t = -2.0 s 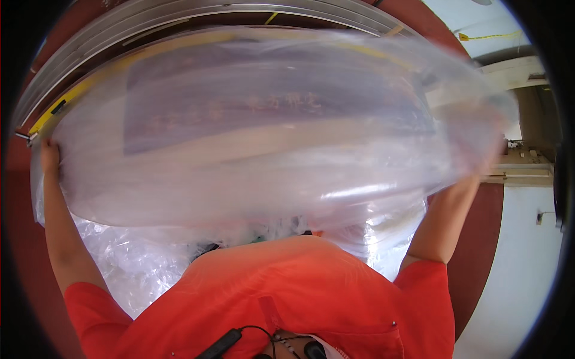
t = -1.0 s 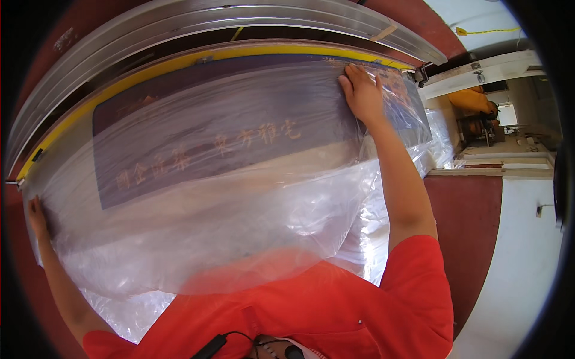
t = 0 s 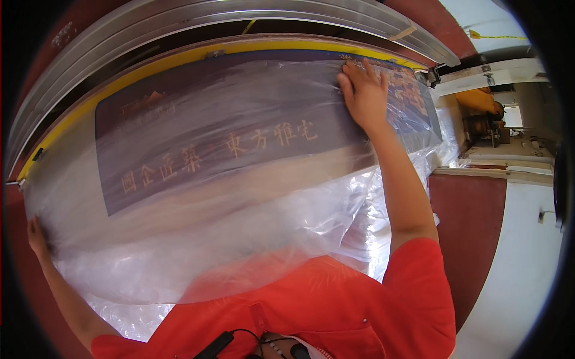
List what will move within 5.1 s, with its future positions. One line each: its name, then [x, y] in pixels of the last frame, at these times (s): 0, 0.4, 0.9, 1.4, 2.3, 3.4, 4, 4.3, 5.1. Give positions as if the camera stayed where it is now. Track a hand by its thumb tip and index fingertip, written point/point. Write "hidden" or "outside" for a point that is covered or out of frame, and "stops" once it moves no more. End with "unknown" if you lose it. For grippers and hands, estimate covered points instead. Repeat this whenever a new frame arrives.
large translucent plastic bag: [225, 184] [214, 185] [218, 152] [216, 158] [203, 210] [253, 180] [301, 161] [278, 150] [168, 218]
left hand: [34, 218]/[32, 216] [22, 240]/[24, 233] [34, 143]/[32, 157] [32, 155]/[36, 154] [24, 227]/[21, 222] [127, 132]/[137, 119] [36, 172]/[36, 176] [36, 171]/[33, 170] [36, 191]/[34, 195]
right hand: [340, 80]/[352, 66] [353, 60]/[360, 61] [380, 49]/[385, 59] [392, 56]/[391, 60] [238, 201]/[233, 145] [260, 112]/[272, 91] [517, 130]/[522, 127] [435, 128]/[446, 111] [357, 60]/[369, 45]

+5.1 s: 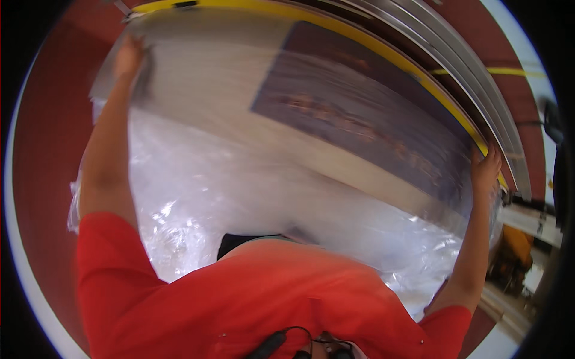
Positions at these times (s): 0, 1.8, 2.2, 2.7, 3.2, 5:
large translucent plastic bag: [287, 157] [365, 225] [345, 188] [332, 179] [332, 181] [354, 155]
left hand: [141, 37]/[133, 40] [139, 37]/[134, 37] [137, 40]/[131, 43] [110, 56]/[111, 56] [72, 71]/[79, 67] [213, 1]/outside
right hand: [476, 147]/[488, 142] [503, 296]/[506, 299] [462, 244]/[468, 234] [449, 185]/[464, 173] [475, 171]/[474, 174] [450, 136]/[448, 136]

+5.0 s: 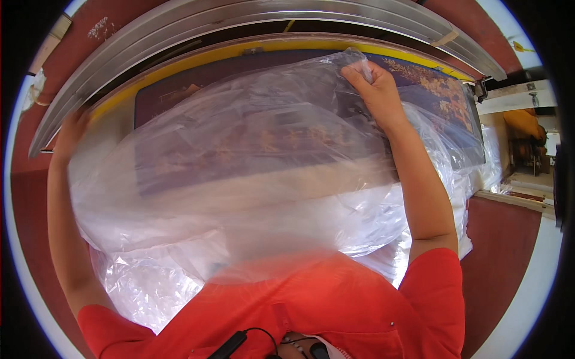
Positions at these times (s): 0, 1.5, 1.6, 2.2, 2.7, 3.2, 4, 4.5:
large translucent plastic bag: [247, 171] [264, 208] [260, 203] [264, 194] [255, 204] [244, 219] [238, 163] [235, 164]
left hand: [87, 117]/[90, 112] [87, 137]/[84, 138] [89, 139]/[86, 139] [93, 145]/[90, 146] [91, 184]/[91, 191] [86, 241]/[87, 233] [91, 104]/[93, 113] [87, 114]/[92, 118]
right hand: [346, 74]/[346, 75] [443, 216]/[437, 207] [430, 209]/[425, 203] [422, 124]/[430, 101] [336, 139]/[344, 103] [339, 98]/[350, 96] [367, 38]/[378, 49] [385, 44]/[383, 48]

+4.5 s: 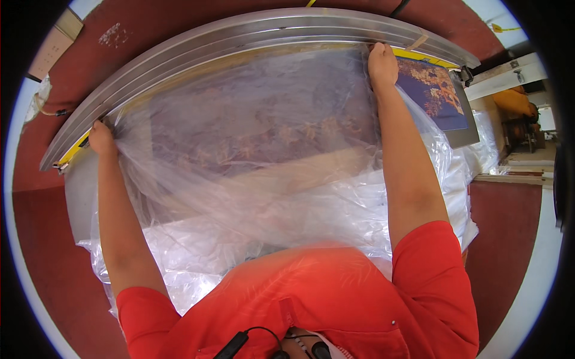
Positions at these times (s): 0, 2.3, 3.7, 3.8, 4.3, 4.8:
large translucent plastic bag: [252, 162] [354, 202] [208, 236] [219, 219] [240, 199] [257, 214]
left hand: [99, 121]/[102, 126] [117, 115]/[113, 117] [83, 190]/[83, 193] [83, 188]/[84, 190] [83, 184]/[82, 184] [80, 180]/[78, 183]

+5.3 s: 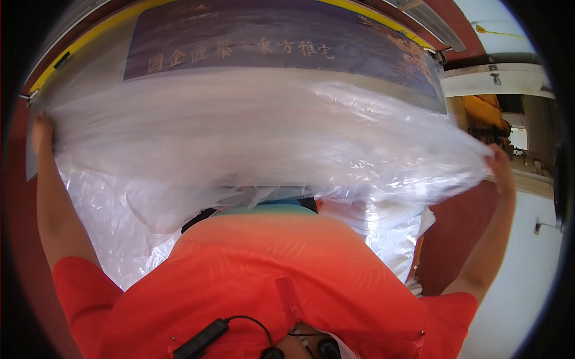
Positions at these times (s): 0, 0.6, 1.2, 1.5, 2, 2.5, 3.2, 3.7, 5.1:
large translucent plastic bag: [265, 139] [264, 99] [247, 77] [238, 93] [234, 71] [237, 66] [238, 69] [235, 72] [221, 69]
left hand: [44, 113]/[41, 118] [41, 120]/[40, 128] [41, 124]/[40, 134] [30, 140]/[32, 142] unknown
right hand: [488, 158]/[487, 154] [470, 147]/[468, 148] [417, 89]/[430, 79] [335, 60]/[344, 33] [356, 19]/[357, 24] [373, 15]/[377, 25] [372, 13]/[372, 21] [303, 9]/[304, 14] [345, 20]/[352, 21]

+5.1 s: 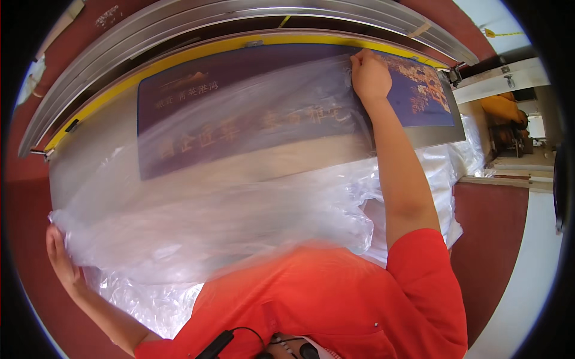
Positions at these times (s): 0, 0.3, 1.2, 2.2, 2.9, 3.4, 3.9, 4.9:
large translucent plastic bag: [229, 184] [223, 157] [196, 154] [225, 173] [142, 262] stops
large translucent plastic bag: hidden hidden hidden [406, 214] [406, 214] [399, 211] [385, 225] [314, 154]
left hand: [53, 231]/[56, 220] [54, 151]/[58, 148] [49, 226]/[49, 225] [144, 238]/[146, 236] [112, 284]/[114, 287] [60, 217]/[59, 215] [349, 245]/[374, 203] [55, 168]/[56, 158]
right hand: [356, 58]/[363, 57] [373, 52]/[371, 59] [386, 41]/[376, 48] [382, 212]/[377, 215] [398, 197]/[408, 205] [393, 183]/[394, 184] [356, 224]/[361, 219] [432, 114]/[443, 103]

